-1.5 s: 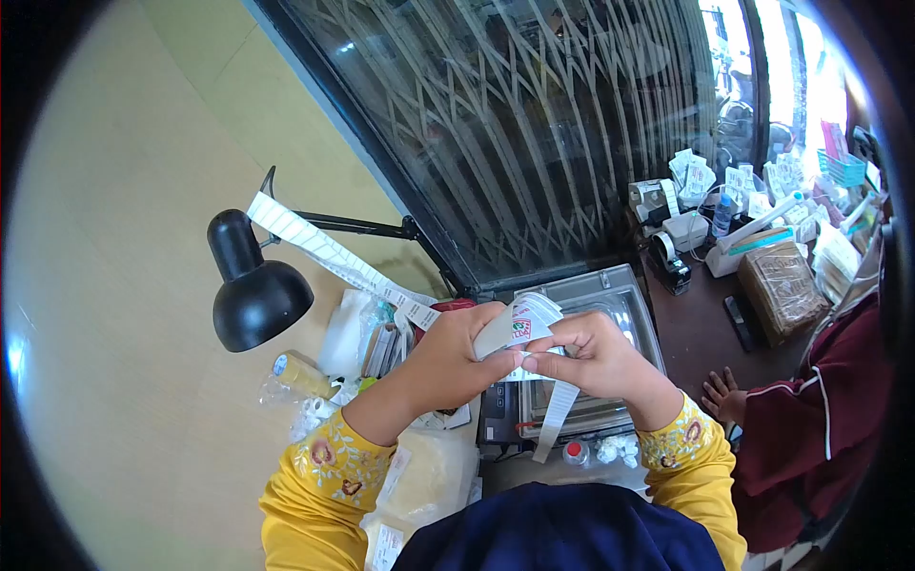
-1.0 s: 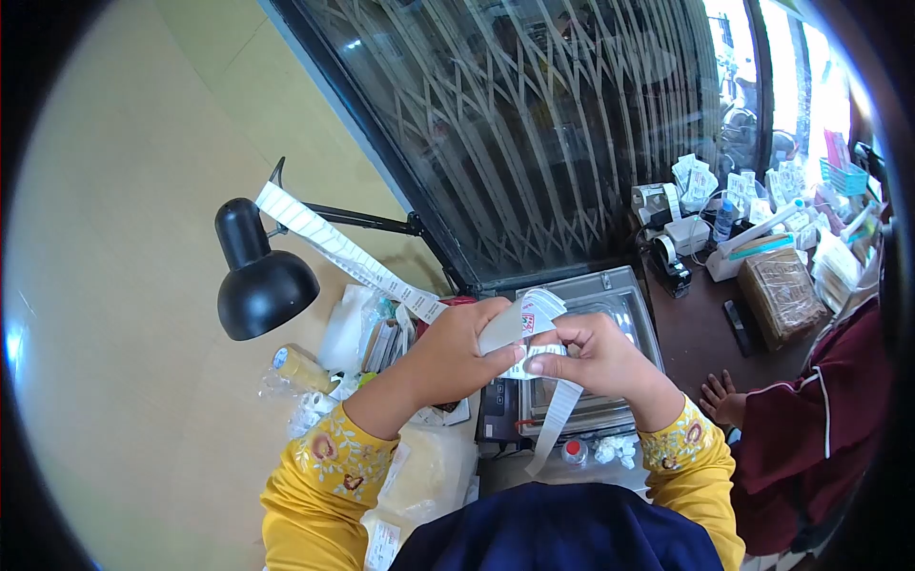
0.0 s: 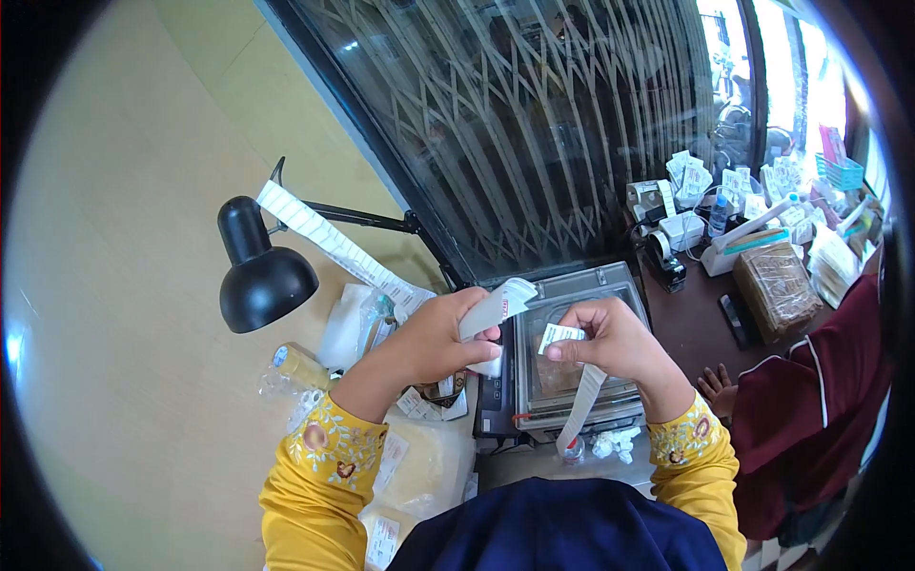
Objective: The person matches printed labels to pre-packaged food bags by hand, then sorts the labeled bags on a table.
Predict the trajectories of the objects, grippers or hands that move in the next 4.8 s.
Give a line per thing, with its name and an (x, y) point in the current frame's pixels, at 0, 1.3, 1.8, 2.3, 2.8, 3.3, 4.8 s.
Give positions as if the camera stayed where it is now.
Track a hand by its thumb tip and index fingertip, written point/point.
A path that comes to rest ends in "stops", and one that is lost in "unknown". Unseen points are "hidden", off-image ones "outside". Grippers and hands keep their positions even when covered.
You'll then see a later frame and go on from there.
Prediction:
stack of printed product labels: (496, 307) outside outside outside outside hidden hidden
short strip of small stickers: (583, 397) hidden hidden hidden outside hidden hidden
left hand: (496, 348)/(492, 321) outside outside outside outside unknown
right hand: (552, 351)/(559, 346) outside outside outside outside unknown

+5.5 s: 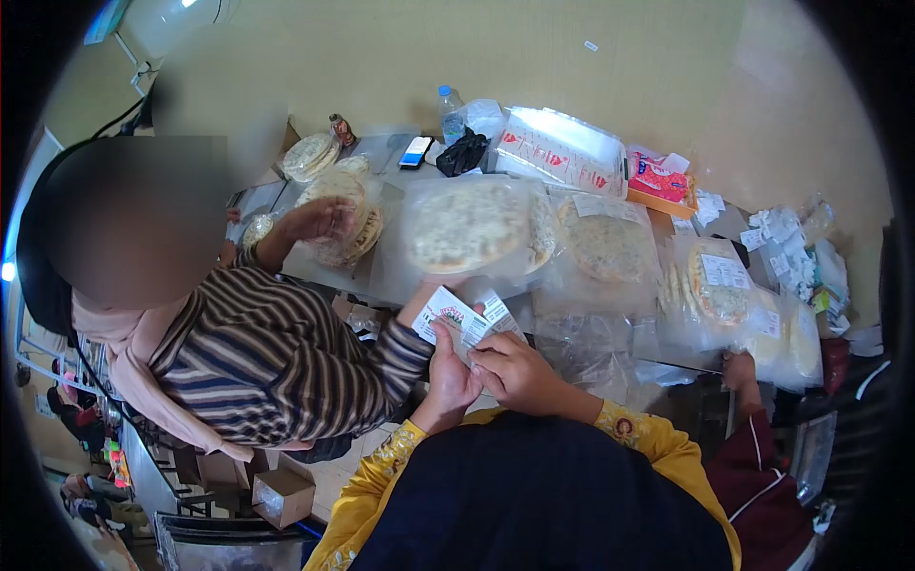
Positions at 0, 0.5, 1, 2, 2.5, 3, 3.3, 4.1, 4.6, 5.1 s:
stack of printed product labels: (453, 325) (483, 361) (495, 347) (474, 348) (470, 328) (468, 318) (471, 317) (470, 318) (468, 307) (460, 307)
short strip of small stickers: (496, 313) (508, 328) (527, 321) (496, 329) (506, 327) (502, 318) (505, 313) (506, 310) (515, 326) (508, 335)
single printed product label: hidden hidden hidden (532, 271) (518, 237) (510, 219) (504, 211) stops
pizza in clear plastic bag: (466, 226) (466, 226) (466, 226) (466, 226) (466, 226) (466, 226) (466, 226) (466, 226) (514, 222) (510, 226)
left hand: (433, 325)/(481, 311) (472, 341)/(502, 333) (495, 337)/(512, 328) (472, 337)/(485, 325) (470, 320)/(486, 308) (473, 316)/(485, 305) (475, 313)/(488, 302) (469, 307)/(481, 295) (466, 298)/(478, 288) (460, 295)/(468, 286)
right hand: (482, 372)/(476, 358) (505, 363)/(510, 357) (524, 347)/(529, 343) (544, 284)/(547, 286) (523, 246)/(527, 250) (506, 227)/(507, 227) (508, 257)/(501, 256) (602, 311)/(591, 316) (556, 254)/(541, 280) (557, 248)/(561, 275)

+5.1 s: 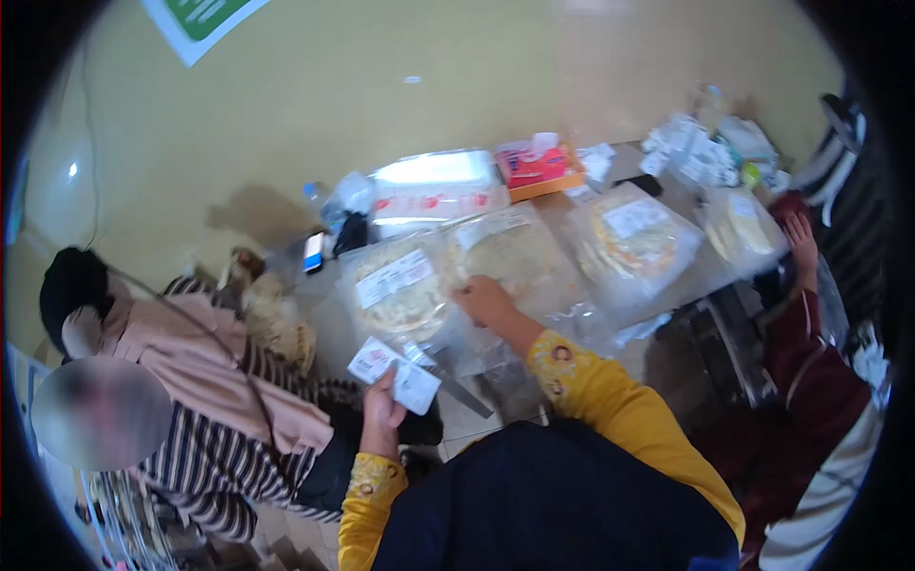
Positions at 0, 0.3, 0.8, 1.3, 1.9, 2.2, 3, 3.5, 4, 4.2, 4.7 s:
short strip of small stickers: (448, 381) (448, 378) (451, 382) (463, 369) (446, 360) (438, 356) (408, 351) (430, 368) (444, 390) (437, 379) (422, 350)
pizza in clear plastic bag: (399, 291) (402, 288) (411, 254) (742, 205) (700, 251) stops
left hand: (389, 367)/(394, 357) (390, 363)/(399, 350) (390, 363)/(396, 352) (387, 362)/(394, 348) (392, 362)/(390, 348) (392, 362)/(393, 350) (379, 365)/(396, 350) (386, 367)/(407, 354) stops
right hand: (448, 289)/(466, 309) (440, 289)/(457, 309) (437, 198)/(430, 203) (771, 185)/(769, 192) (738, 279)/(739, 277) (688, 203)/(685, 205) (418, 354)/(423, 348) (430, 360)/(427, 352) (428, 365)/(417, 356) (430, 368)/(420, 358) (406, 388)/(408, 386)

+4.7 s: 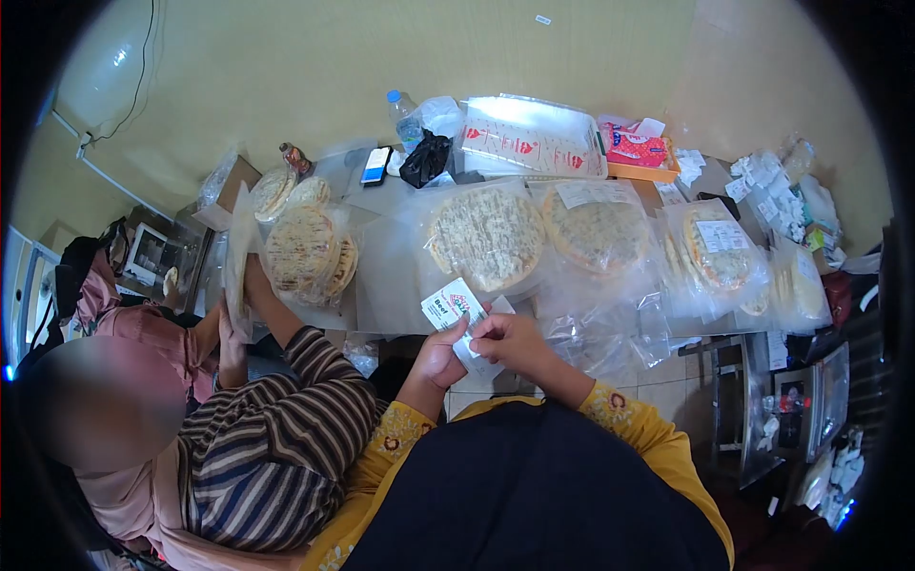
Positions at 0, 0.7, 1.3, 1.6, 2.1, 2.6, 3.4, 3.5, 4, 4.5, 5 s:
stack of printed product labels: (463, 325) (478, 336) (499, 358) (487, 354) (468, 345) (452, 351) (436, 361) (433, 362) (436, 373) (441, 372) (471, 377)
short strip of small stickers: (502, 307) (515, 313) (506, 316) (501, 318) (494, 321) (485, 334) (471, 344) (470, 347) (481, 359) (496, 365) (523, 366)
single printed product label: hidden hidden hidden (517, 355) (526, 332) (509, 279) (480, 215) (479, 216) (457, 210) (688, 246) (814, 286)
pizza in clear plastic bag: (485, 237) (485, 237) (485, 237) (485, 237) (485, 237) (485, 237) (485, 237) (485, 237) (476, 238) (720, 294) (823, 316)
left hand: (460, 315)/(488, 309) (466, 316)/(502, 316) (489, 341)/(512, 339) (483, 338)/(504, 334) (458, 327)/(477, 320) (444, 338)/(461, 326) (424, 349)/(443, 338) (419, 351)/(437, 338) (420, 363)/(439, 348) (432, 364)/(452, 351) (465, 365)/(475, 354)
right hand: (476, 344)/(477, 342) (491, 346)/(505, 337) (521, 355)/(522, 350) (532, 350)/(533, 345) (541, 327)/(538, 318) (526, 287)/(524, 289) (489, 239)/(486, 234) (496, 259)/(490, 247) (499, 205)/(485, 200) (792, 238)/(765, 218) (846, 291)/(838, 283)

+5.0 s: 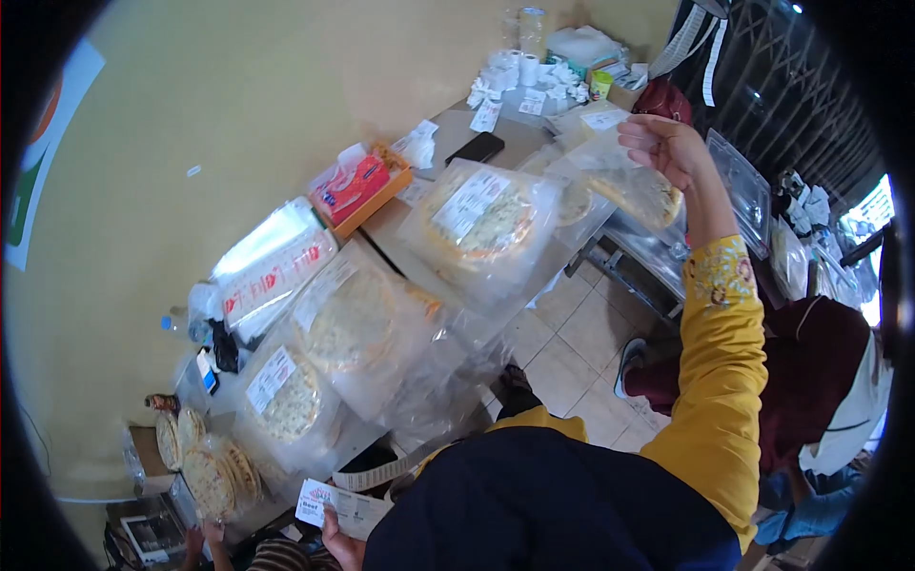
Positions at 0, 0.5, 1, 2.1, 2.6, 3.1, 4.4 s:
stack of printed product labels: (340, 511) (371, 476) (347, 479) (336, 517) (336, 516) (351, 505) (339, 505)
short strip of small stickers: (375, 473) (406, 442) hidden (337, 493) (342, 491) (385, 475) (343, 477)
single printed product label: (600, 153) (538, 155) hidden hidden hidden hidden hidden
pizza in clear plastic bag: (629, 183) (554, 162) (557, 189) (557, 189) (557, 189) (557, 189) hidden
pizza in clear plastic bag: (283, 393) (283, 393) (283, 393) (283, 396) (243, 392) (525, 106) (566, 173)
left hand: (325, 510)/(334, 491) (356, 466)/(367, 452) (348, 481)/(359, 462) (327, 517)/(332, 503) (325, 516)/(329, 500) (344, 504)/(355, 487) (332, 506)/(337, 489)
right hand: (647, 117)/(628, 119) (575, 157)/(562, 159) (586, 151)/(576, 157) (326, 395)/(337, 383) (224, 346)/(222, 343) (574, 55)/(576, 53) (458, 191)/(453, 187)

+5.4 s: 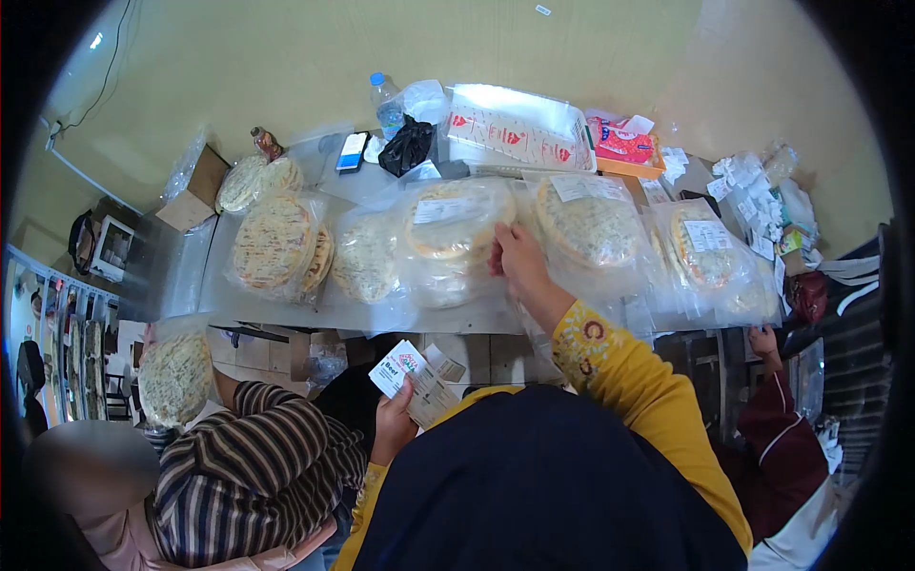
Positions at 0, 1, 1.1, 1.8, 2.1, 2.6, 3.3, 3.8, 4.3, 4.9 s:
stack of printed product labels: (413, 384) (527, 329) (536, 327) (516, 362) (445, 386) (407, 405) (415, 406) (455, 398) (537, 391) (558, 380)
short strip of small stickers: (445, 363) (558, 310) (567, 308) (548, 334) (473, 356) (430, 381) (448, 390) (496, 382) (569, 374) (582, 359)
pizza in clear plastic bag: (455, 224) (812, 245) (807, 245) (755, 279) (755, 279) (755, 279) (755, 279) (755, 279) (755, 279) hidden
pizza in clear plastic bag: hidden (466, 234) (466, 234) (466, 234) (466, 234) (466, 234) (461, 235) (744, 216) (802, 258) (757, 276)
left hand: (404, 382)/(415, 369) (522, 318)/(517, 294) (533, 313)/(526, 290) (511, 351)/(506, 332) (443, 383)/(443, 368) (402, 405)/(412, 392) (406, 405)/(418, 396) (448, 393)/(456, 383) (534, 382)/(533, 373) (559, 378)/(555, 367)
right hand: (500, 224)/(497, 238) (835, 242)/(830, 238) (832, 252)/(827, 247) (771, 321)/(768, 319) (773, 258)/(771, 253) (521, 269)/(520, 271) (501, 194)/(495, 201) (820, 178)/(814, 174) (836, 244)/(833, 241) (786, 321)/(784, 325)

